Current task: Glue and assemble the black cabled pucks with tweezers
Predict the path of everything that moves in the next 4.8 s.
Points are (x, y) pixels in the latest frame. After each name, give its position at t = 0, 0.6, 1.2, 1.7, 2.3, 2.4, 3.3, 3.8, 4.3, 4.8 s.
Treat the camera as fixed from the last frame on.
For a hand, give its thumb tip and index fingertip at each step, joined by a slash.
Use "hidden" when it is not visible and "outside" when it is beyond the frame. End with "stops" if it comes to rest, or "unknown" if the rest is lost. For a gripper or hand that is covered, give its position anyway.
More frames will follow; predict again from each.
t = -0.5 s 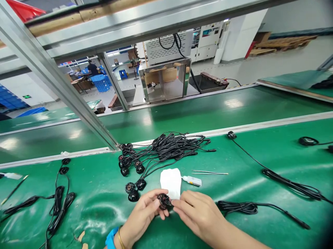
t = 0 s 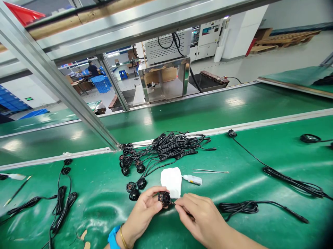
black cabled puck: (164, 199) (164, 204) (164, 207) (164, 205) (164, 203) (163, 201) (166, 200) (165, 202) (166, 201) (165, 199)
left hand: (163, 203)/(166, 189) (161, 196)/(170, 196) (163, 195)/(172, 201) (162, 195)/(171, 197) (163, 197)/(169, 193) (164, 198)/(168, 190) (164, 195)/(169, 189) (170, 206)/(171, 194) (171, 204)/(172, 193) (169, 199)/(169, 189)
right hand: (180, 205)/(177, 209) (177, 205)/(172, 206) (175, 206)/(174, 210) (173, 207)/(175, 214) (173, 208)/(168, 205) (173, 209)/(167, 204) (175, 204)/(175, 208) (175, 204)/(174, 209) (175, 205)/(173, 209) (175, 204)/(171, 203)

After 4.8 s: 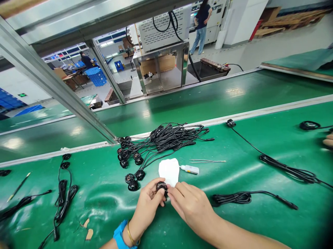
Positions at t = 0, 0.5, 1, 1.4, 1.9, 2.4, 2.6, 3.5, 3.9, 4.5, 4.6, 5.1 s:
left hand: (166, 188)/(166, 179) (166, 196)/(164, 178) (169, 196)/(166, 179) (170, 195)/(166, 179) (169, 195)/(165, 180) (167, 196)/(163, 184) (166, 200)/(163, 188) (159, 190)/(163, 180) (164, 192)/(165, 181) (164, 192)/(165, 181) (164, 192)/(165, 181) (166, 200)/(165, 187)
right hand: (172, 193)/(168, 192) (173, 194)/(172, 200) (171, 194)/(171, 194) (173, 194)/(171, 194) (173, 191)/(171, 193) (172, 197)/(169, 199) (172, 199)/(169, 200) (173, 192)/(170, 194) (172, 192)/(170, 194) (173, 192)/(172, 196) (172, 192)/(171, 196) (168, 199)/(172, 201)

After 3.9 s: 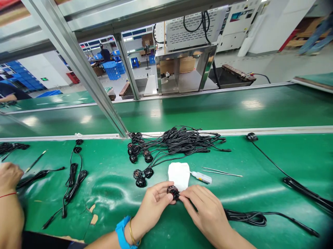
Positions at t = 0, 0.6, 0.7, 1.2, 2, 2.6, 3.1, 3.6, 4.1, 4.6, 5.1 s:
small glue bottle: (202, 178) (202, 178) (202, 178) (202, 178) (212, 169) (207, 171) (205, 177) (206, 176) (215, 187) (212, 194) (221, 180)
left hand: (175, 194)/(176, 183) (176, 194)/(176, 184) (176, 195)/(176, 183) (178, 203)/(176, 189) (181, 206)/(178, 193) (180, 205)/(177, 193) (181, 203)/(177, 191) (179, 200)/(175, 189) (178, 195)/(174, 186) stops
right hand: (184, 196)/(181, 197) (184, 196)/(182, 200) (184, 196)/(182, 200) (179, 202)/(182, 205) (207, 169)/(205, 166) (201, 173)/(201, 166) (200, 179)/(198, 171) (202, 178)/(200, 171) (209, 188)/(207, 184) (206, 197)/(202, 189) (213, 180)/(212, 174)

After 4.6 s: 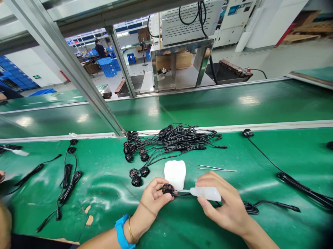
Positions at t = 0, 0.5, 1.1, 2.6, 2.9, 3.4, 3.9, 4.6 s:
small glue bottle: (206, 193) (216, 178) (202, 176) (200, 174) stops
metal tweezers: (217, 168) (217, 168) (217, 168) (217, 168) (217, 168) (217, 168) (201, 181) (163, 211)
left hand: (173, 194)/(170, 185) (173, 195)/(170, 187) (175, 199)/(172, 189) (170, 202)/(170, 191) (169, 202)/(171, 192) (170, 189)/(168, 179) (173, 195)/(170, 185) (172, 197)/(174, 191)
right hand: (200, 196)/(197, 188) (208, 178)/(207, 172) (197, 175)/(195, 169) (178, 198)/(177, 203) (180, 198)/(179, 203) (216, 169)/(213, 166) unknown

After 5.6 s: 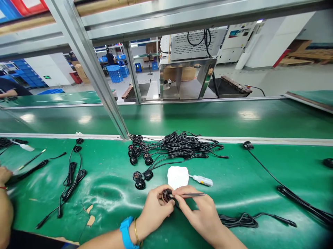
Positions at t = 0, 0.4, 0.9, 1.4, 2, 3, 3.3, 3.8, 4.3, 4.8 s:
black cabled puck: (167, 196) (167, 195) (167, 195) (167, 193) (168, 194) (167, 192) (168, 192) (170, 190) (169, 193) (284, 156)
metal tweezers: (188, 196) (183, 199) (183, 196) (200, 187) (194, 191) (217, 174) (221, 171) (229, 178) stops
left hand: (176, 202)/(177, 194) (176, 201)/(177, 196) (177, 200)/(177, 197) (176, 199)/(175, 190) (177, 201)/(176, 192) (175, 201)/(174, 190) (176, 197)/(174, 186) (171, 194)/(171, 186) (172, 194)/(176, 190) (166, 188)/(167, 177)
right hand: (178, 195)/(174, 195) (176, 198)/(172, 197) (176, 197)/(172, 198) (185, 189)/(182, 190) (182, 193)/(179, 193) (206, 177)/(203, 174) (225, 171)/(224, 170) (181, 197)/(179, 200) (179, 198)/(178, 202) (288, 165)/(285, 169)

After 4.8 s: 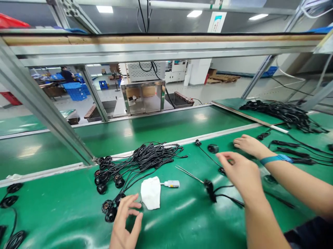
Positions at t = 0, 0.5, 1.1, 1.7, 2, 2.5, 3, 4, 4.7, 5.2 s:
black cabled puck: (108, 206) (108, 206) (106, 210) (99, 209) (99, 200) (146, 219) (142, 208) (145, 217) stops
left hand: (137, 210)/(137, 197) (105, 197)/(106, 195) (105, 214)/(108, 205) (101, 206)/(104, 203) (101, 199)/(103, 193) (148, 232)/(150, 212) (141, 211)/(143, 199) (144, 217)/(149, 205) (146, 218)/(152, 207) (146, 215)/(152, 206)
right hand: (214, 154)/(215, 157) (200, 144)/(201, 147) (154, 165)/(152, 166) (151, 168)/(147, 168) (158, 172)/(154, 172) (209, 212)/(201, 203) (157, 212)/(156, 212) (153, 216)/(152, 213) (156, 217)/(153, 219) (157, 216)/(154, 219)

